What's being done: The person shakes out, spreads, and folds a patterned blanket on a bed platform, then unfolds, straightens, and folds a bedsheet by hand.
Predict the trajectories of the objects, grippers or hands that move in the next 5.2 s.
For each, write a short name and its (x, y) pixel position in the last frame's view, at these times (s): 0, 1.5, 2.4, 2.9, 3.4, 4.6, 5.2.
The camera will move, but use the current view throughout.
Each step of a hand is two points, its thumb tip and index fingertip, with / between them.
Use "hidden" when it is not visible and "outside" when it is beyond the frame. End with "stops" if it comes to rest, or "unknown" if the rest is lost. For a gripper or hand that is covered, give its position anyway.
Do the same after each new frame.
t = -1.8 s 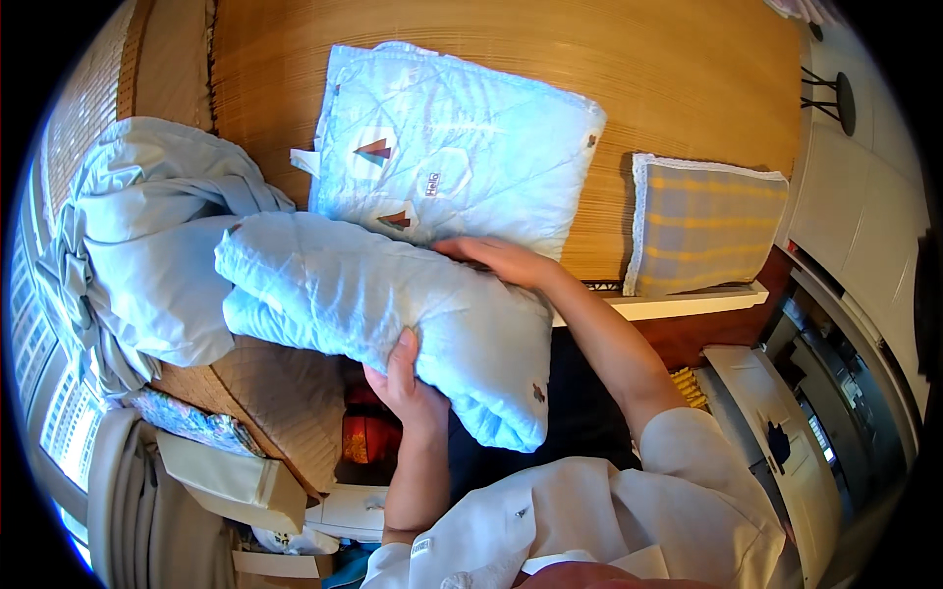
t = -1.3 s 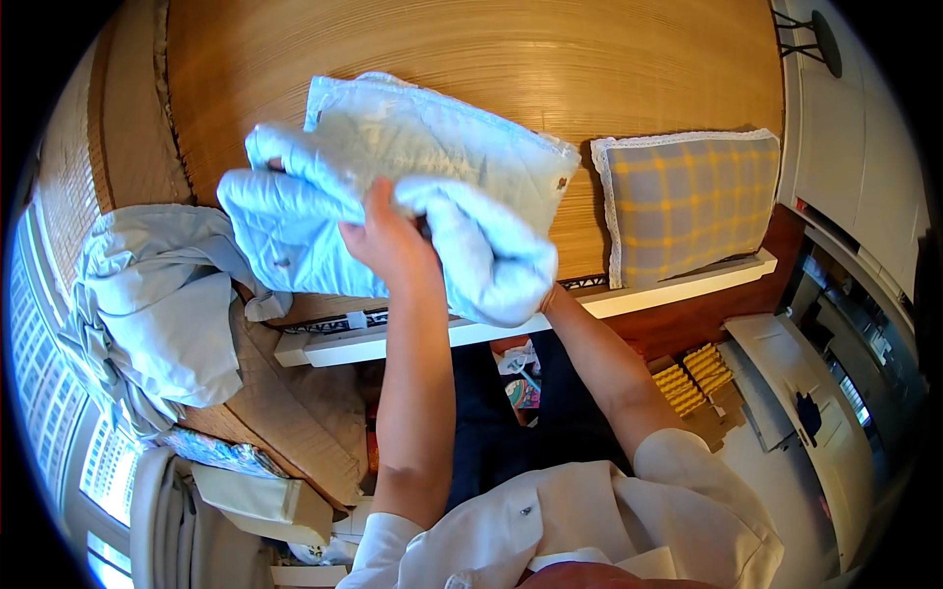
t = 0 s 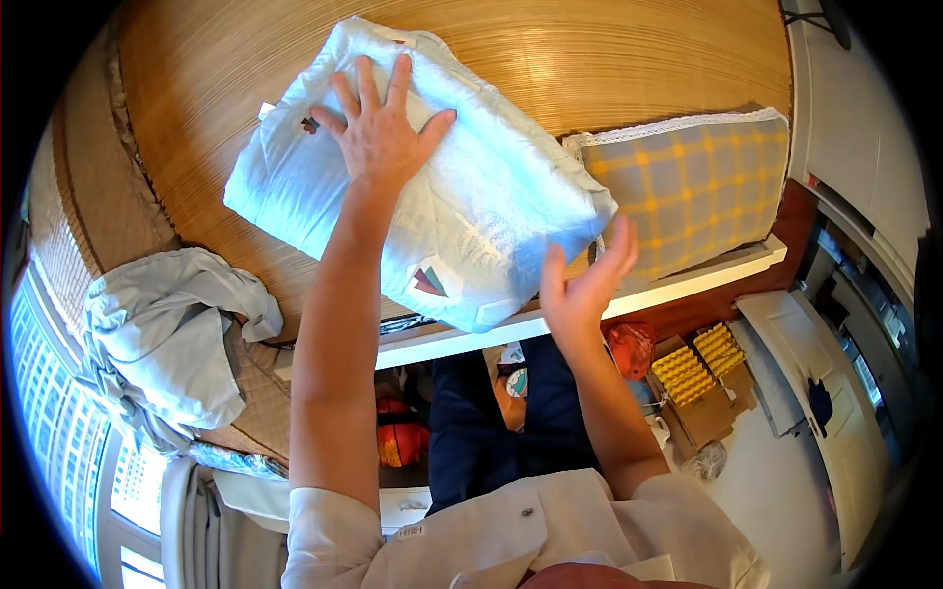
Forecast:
light blue patterned quilted blanket: (420, 184) (420, 185) (402, 172) (406, 186) (395, 208) (371, 217) (378, 296)
light blue patterned quilted blanket: (427, 47) (427, 47) (418, 48) (453, 76) (454, 100) (449, 137) (464, 400)
left hand: (445, 113)/(407, 57) (380, 145)/(330, 114) (424, 275)/(390, 266) (431, 304)/(425, 279) (385, 311)/(392, 293) (356, 306)/(370, 296) (348, 394)/(353, 370)
right hand: (554, 246)/(612, 215) (499, 174)/(523, 130) (496, 167)/(543, 121) (509, 212)/(519, 196) (498, 238)/(490, 239) (476, 265)/(468, 264) (510, 338)/(483, 321)

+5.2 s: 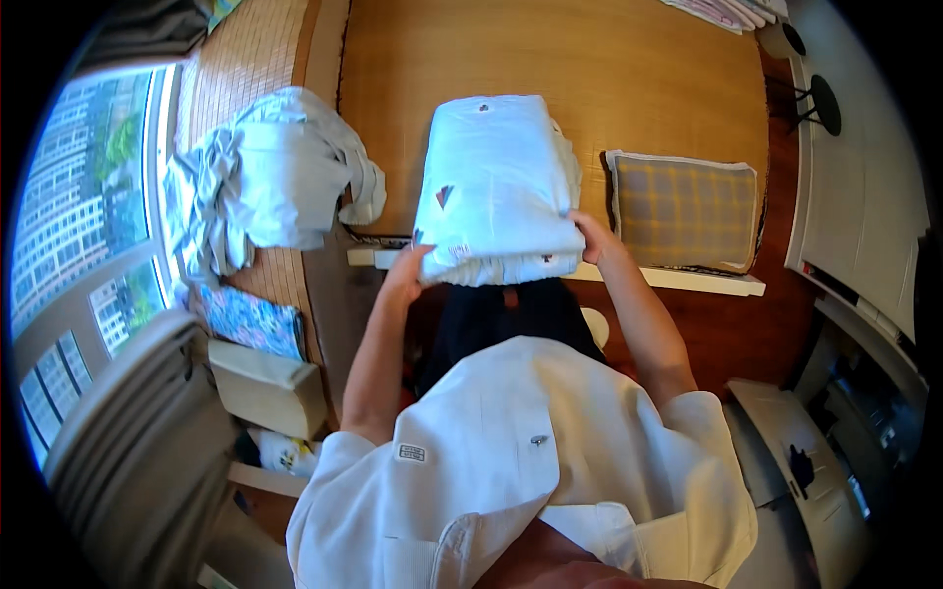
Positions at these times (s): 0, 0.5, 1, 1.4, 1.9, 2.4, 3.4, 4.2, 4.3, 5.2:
light blue patterned quilted blanket: (494, 180) (503, 219) (509, 222) (410, 199) (224, 20) (254, 43) (234, 45) (260, 29) (263, 33) (242, 33)
light blue patterned quilted blanket: (516, 268) (528, 299) (515, 291) (427, 239) (267, 66) hidden hidden hidden hidden hidden
left hand: (432, 246)/(437, 242) (441, 282)/(456, 284) (468, 284)/(446, 259) (359, 224)/(358, 214) (272, 222)/(254, 235) (275, 229)/(256, 247) (265, 232)/(251, 248) (275, 229)/(250, 247) (278, 227)/(253, 245) (273, 230)/(259, 239)
right hand: (561, 220)/(542, 224) (572, 242)/(561, 234) (572, 248)/(568, 235) (492, 176)/(490, 171) outside outside (271, 89)/(250, 77) (291, 22)/(294, 2) (295, 28)/(298, 7) (291, 220)/(292, 204)

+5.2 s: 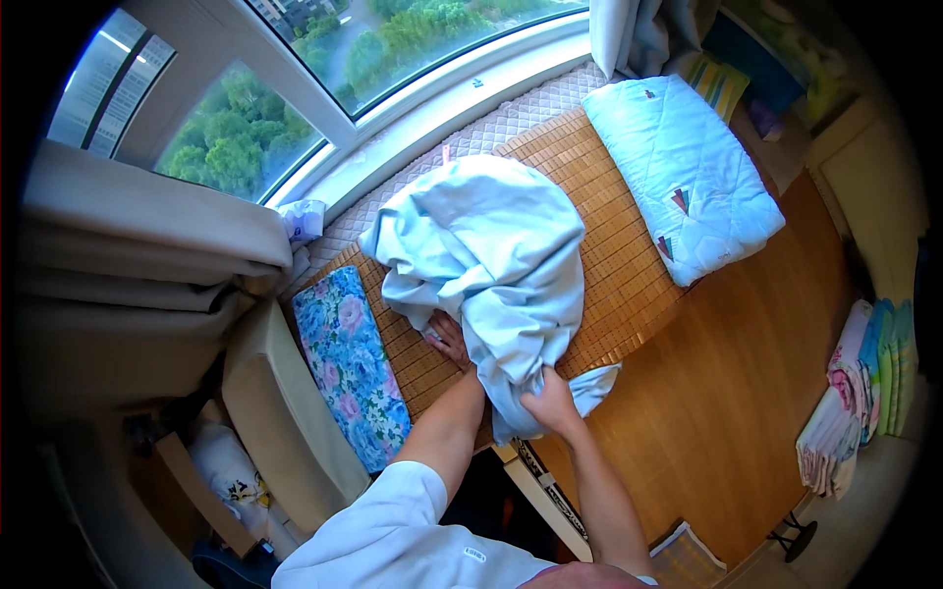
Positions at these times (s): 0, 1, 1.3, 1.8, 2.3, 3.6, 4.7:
plain pale blue bedsheet: (494, 272) (639, 504) (695, 549) (694, 550) outside outside (647, 285)
left hand: (464, 323)/(444, 313) (598, 451)/(619, 437) (710, 456)/(725, 441) (699, 419)/(704, 404) (736, 399)/(738, 387) (831, 553)/(838, 539) (594, 439)/(601, 405)
right hand: (527, 392)/(536, 371) (691, 578)/(679, 572) outside outside unknown

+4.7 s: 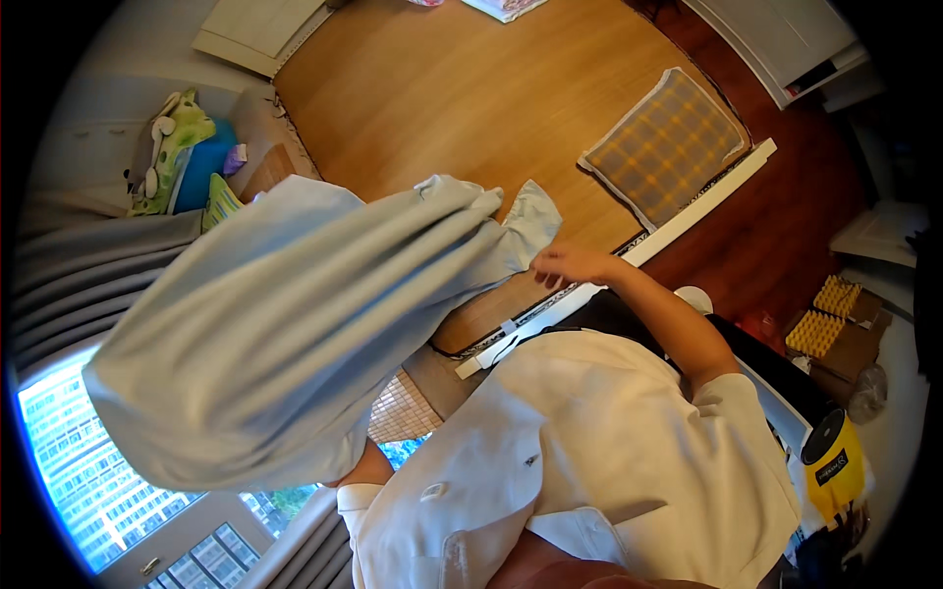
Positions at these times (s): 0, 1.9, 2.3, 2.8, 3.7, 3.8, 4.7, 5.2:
plain pale blue bedsheet: (295, 324) (345, 161) (437, 181) (516, 200) (505, 205) (510, 208) (534, 191) (528, 187)
left hand: (302, 399)/(300, 389) (158, 335)/(150, 322) (356, 312)/(358, 291) (472, 344)/(470, 321) (462, 347)/(465, 327) (463, 351)/(474, 342) (523, 329)/(522, 335) (480, 313)/(479, 307)

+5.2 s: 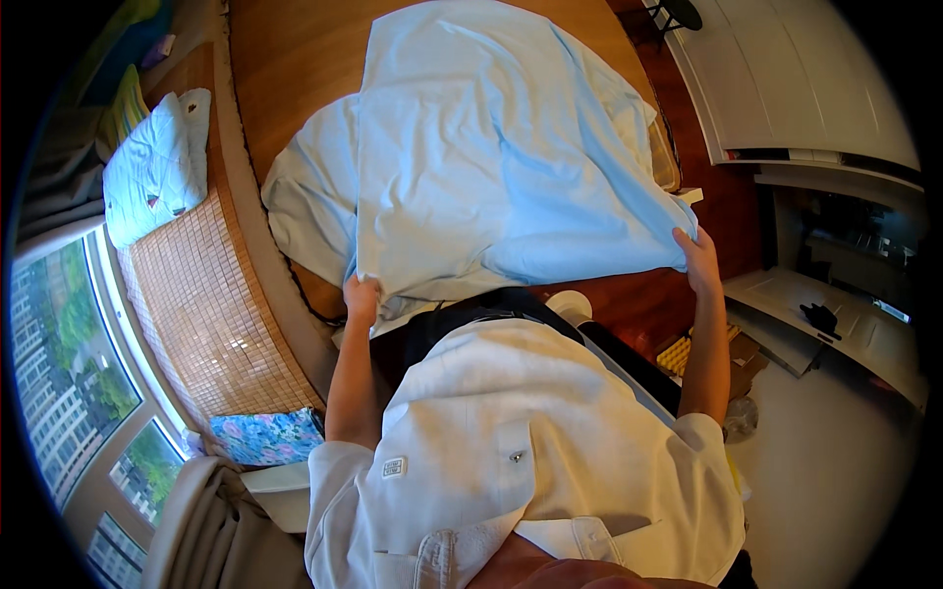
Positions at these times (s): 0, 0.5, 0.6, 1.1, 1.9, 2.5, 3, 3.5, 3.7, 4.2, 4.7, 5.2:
plain pale blue bedsheet: (471, 162) (469, 148) (469, 149) (478, 150) (494, 148) (495, 151) (492, 149) (484, 155) stops
left hand: (376, 283)/(375, 276) (479, 254)/(474, 260) (483, 238)/(484, 256) (492, 244)/(488, 247) (499, 241)/(498, 237) (506, 251)/(505, 243) (506, 235)/(504, 232) (500, 245)/(502, 241) (503, 254)/(503, 247) (501, 259)/(504, 253) stops
right hand: (675, 228)/(673, 218) (509, 251)/(510, 245) (492, 260)/(492, 254) (501, 272)/(501, 263) (506, 278)/(508, 265) (515, 251)/(516, 245) (527, 270)/(531, 265) (540, 252)/(548, 258) (541, 257)/(549, 263) (551, 268)/(556, 270) (546, 273)/(541, 272) (542, 252)/(542, 258)

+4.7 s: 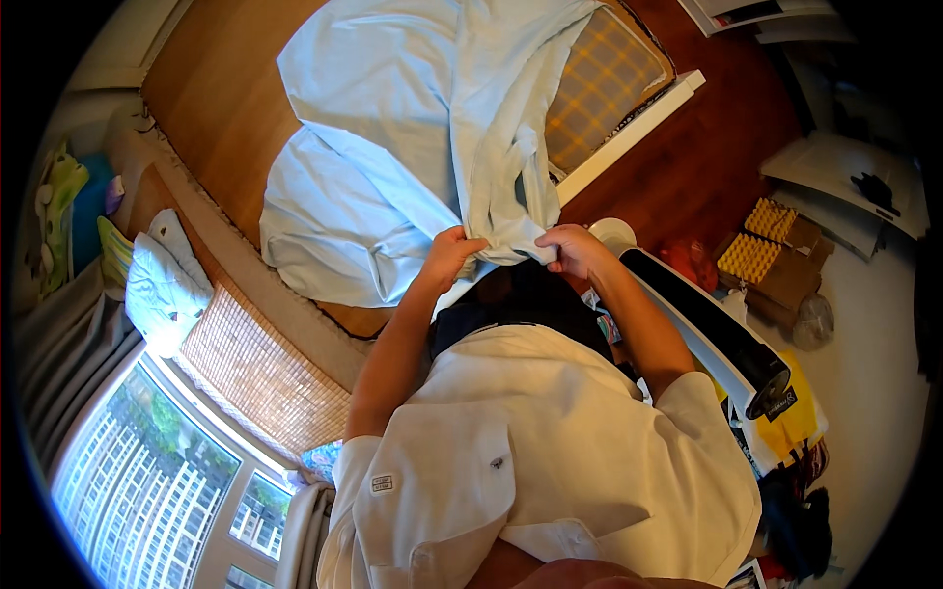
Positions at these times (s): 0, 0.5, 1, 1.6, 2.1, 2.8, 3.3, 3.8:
plain pale blue bedsheet: (415, 150) (419, 150) (421, 144) (424, 135) (449, 152) (430, 158) (433, 161) (439, 170)
left hand: (485, 242)/(486, 237) (489, 248)/(491, 239) (489, 245)/(490, 242) (391, 272)/(377, 263) (335, 340)/(332, 339) (337, 340)/(344, 341) (312, 354)/(318, 347) (325, 364)/(331, 359)
right hand: (538, 240)/(534, 239) (521, 222)/(527, 225) (496, 247)/(510, 249) (602, 161)/(598, 167) (724, 156)/(711, 154) (686, 172)/(680, 168) (746, 147)/(742, 145) (768, 148)/(763, 146)

